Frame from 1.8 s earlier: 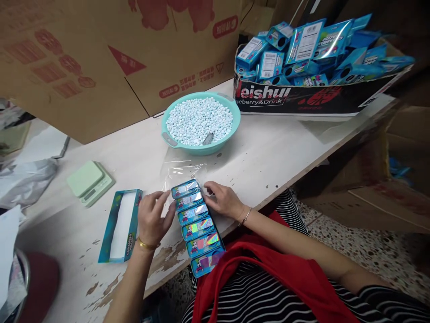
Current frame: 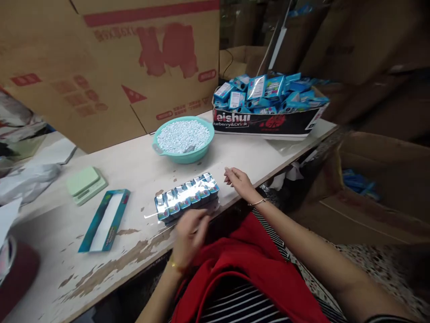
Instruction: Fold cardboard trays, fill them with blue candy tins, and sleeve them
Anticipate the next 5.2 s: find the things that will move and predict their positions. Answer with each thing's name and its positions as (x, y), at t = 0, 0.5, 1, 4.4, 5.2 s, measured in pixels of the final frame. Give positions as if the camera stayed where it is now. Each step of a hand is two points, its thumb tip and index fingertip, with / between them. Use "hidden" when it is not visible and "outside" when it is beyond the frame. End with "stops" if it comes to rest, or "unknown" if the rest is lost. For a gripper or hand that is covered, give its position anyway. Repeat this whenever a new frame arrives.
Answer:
left hand: (202, 219)/(204, 212) (163, 217)/(166, 214) (171, 215)/(167, 210) outside unknown
right hand: (225, 170)/(226, 180) (216, 181)/(222, 189) (220, 175)/(226, 184) outside (161, 259)/(150, 242)

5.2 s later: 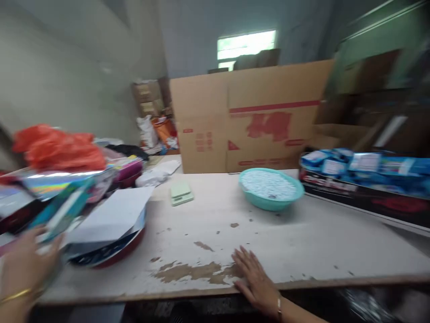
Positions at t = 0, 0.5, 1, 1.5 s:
right hand: (239, 282)/(233, 256) (275, 261)/(270, 241) outside outside

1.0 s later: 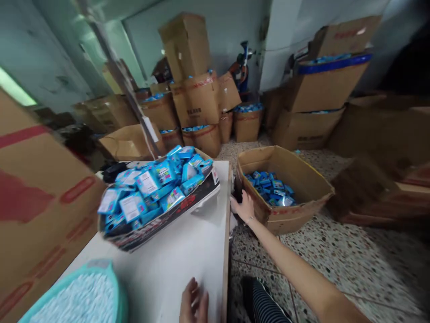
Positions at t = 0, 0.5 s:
left hand: (202, 274)/(194, 268) (212, 214)/(203, 210)
right hand: (231, 199)/(242, 192) (224, 178)/(226, 181)

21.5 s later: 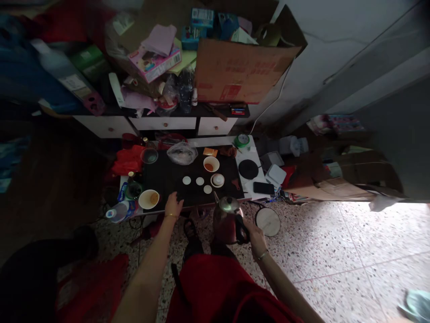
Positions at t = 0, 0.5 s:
left hand: (182, 201)/(177, 193) (191, 182)/(186, 177)

